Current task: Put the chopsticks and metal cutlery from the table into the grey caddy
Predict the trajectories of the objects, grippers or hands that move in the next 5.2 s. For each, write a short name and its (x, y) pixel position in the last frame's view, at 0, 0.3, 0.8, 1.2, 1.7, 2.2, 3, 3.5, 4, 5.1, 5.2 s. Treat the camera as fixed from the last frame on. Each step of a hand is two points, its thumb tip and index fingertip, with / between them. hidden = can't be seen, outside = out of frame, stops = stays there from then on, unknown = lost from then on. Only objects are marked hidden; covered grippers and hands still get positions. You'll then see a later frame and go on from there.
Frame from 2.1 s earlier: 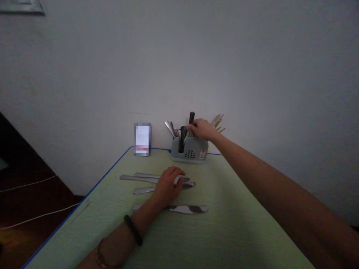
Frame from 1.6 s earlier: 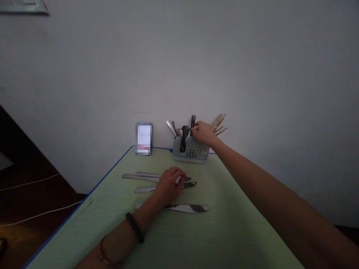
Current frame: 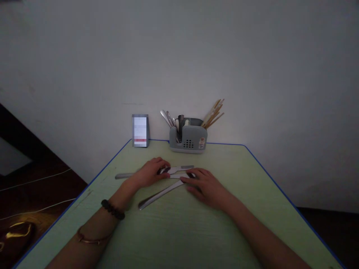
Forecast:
silver table knife: (167, 191) (205, 172) (212, 190) (213, 189) (218, 187) (220, 185) (212, 159) (208, 170) (204, 168) (190, 106) (189, 106)
silver table knife: (168, 176) (173, 173) (176, 174) stops
left hand: (169, 174)/(170, 168) (171, 175)/(178, 167) (174, 174)/(178, 163) (174, 173)/(178, 163) (175, 174)/(178, 164) (175, 173)/(178, 163) (177, 171)/(179, 160) (180, 173)/(182, 165) (179, 171)/(179, 168) (174, 166)/(175, 168) (174, 166)/(175, 168)
right hand: (190, 187)/(182, 178) (197, 180)/(193, 172) (195, 175)/(195, 179) (200, 171)/(198, 172) (202, 184)/(197, 182) (201, 180)/(197, 176) (226, 156)/(225, 156) (218, 160)/(220, 164) (221, 157)/(213, 158) (187, 97)/(189, 106) (184, 101)/(187, 108)

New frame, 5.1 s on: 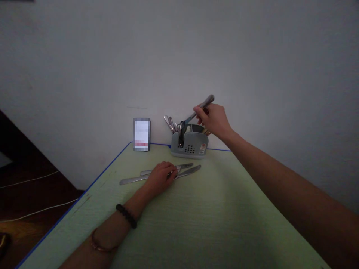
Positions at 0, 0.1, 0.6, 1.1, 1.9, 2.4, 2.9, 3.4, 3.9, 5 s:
silver table knife: (195, 114) (193, 114) (185, 124) (183, 123) (189, 116) (191, 125) stops
silver table knife: (177, 177) (177, 177) (177, 177) (177, 177) (177, 177) (177, 177) (182, 177) (185, 181) (195, 175) (201, 180)
left hand: (177, 171)/(177, 172) (177, 171)/(177, 173) (177, 171)/(178, 174) (177, 172)/(178, 174) (177, 172)/(178, 175) (177, 173)/(178, 175) (178, 177)/(183, 175) (182, 181)/(182, 177) (175, 177)/(176, 176) (182, 181)/(184, 179)
right hand: (194, 106)/(195, 114) (190, 109)/(192, 116) (183, 119)/(186, 118) (184, 118)/(185, 118) (191, 106)/(191, 107) (195, 130)/(196, 119) (193, 176)/(190, 164) (189, 177)/(191, 177) (193, 175)/(191, 171) (190, 181)/(189, 177)

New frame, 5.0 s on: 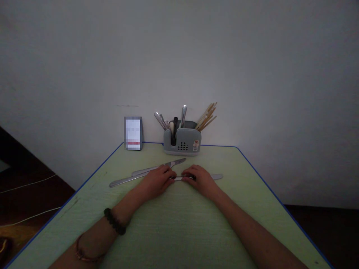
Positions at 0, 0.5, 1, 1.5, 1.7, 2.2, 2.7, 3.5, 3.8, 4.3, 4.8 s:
silver table knife: (195, 177) (193, 178) (194, 177) (192, 173) (201, 171) (225, 169) (228, 173) (230, 168) (227, 173) (220, 168) (205, 169)
left hand: (174, 180)/(176, 177) (172, 176)/(174, 176) (174, 179)/(174, 177) (174, 176)/(172, 179) (169, 167)/(173, 169) (169, 170)/(171, 170) (170, 172)/(172, 172) (171, 173)/(173, 174) (171, 173)/(173, 174) (172, 173)/(174, 173) (177, 180)/(178, 178)
right hand: (182, 178)/(181, 175) (197, 160)/(193, 162) (192, 164)/(190, 171) (183, 178)/(181, 174) (193, 171)/(189, 170) (232, 155)/(231, 161) (232, 157)/(232, 163) (238, 154)/(235, 161) (234, 155)/(231, 162) (231, 156)/(229, 162) (225, 158)/(218, 161)

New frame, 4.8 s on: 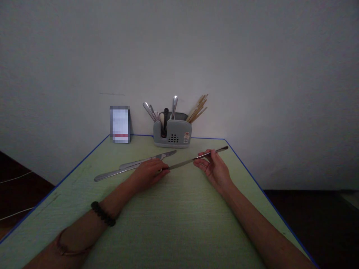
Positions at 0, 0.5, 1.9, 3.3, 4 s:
silver table knife: (195, 159) (193, 101) (170, 105) (162, 111) (162, 111)
silver table knife: (128, 170) (128, 170) (128, 170) (154, 168) (177, 164)
left hand: (168, 171)/(168, 169) (156, 160)/(158, 152) (159, 160)/(158, 158) (164, 166)/(160, 168) (165, 167)/(163, 166)
right hand: (214, 148)/(207, 152) (196, 88)/(192, 95) (168, 104)/(171, 98) (178, 160)/(178, 161) (170, 166)/(169, 161)

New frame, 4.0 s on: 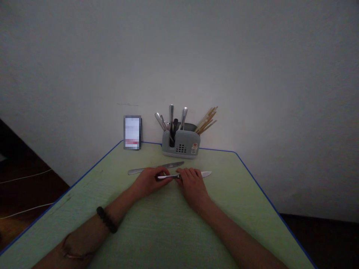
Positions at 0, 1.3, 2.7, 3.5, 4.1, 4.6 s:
silver table knife: (183, 176) (203, 174) (182, 162) (192, 153) (182, 116) (180, 121)
left hand: (170, 178)/(169, 177) (165, 167)/(166, 166) (159, 162)/(160, 161) (160, 162)/(161, 158) (162, 168)/(165, 168) (162, 169)/(165, 169)
right hand: (176, 178)/(175, 172) (197, 165)/(188, 164) (203, 155)/(196, 161) (203, 142)/(196, 149) (173, 106)/(177, 114) (181, 122)/(183, 113)

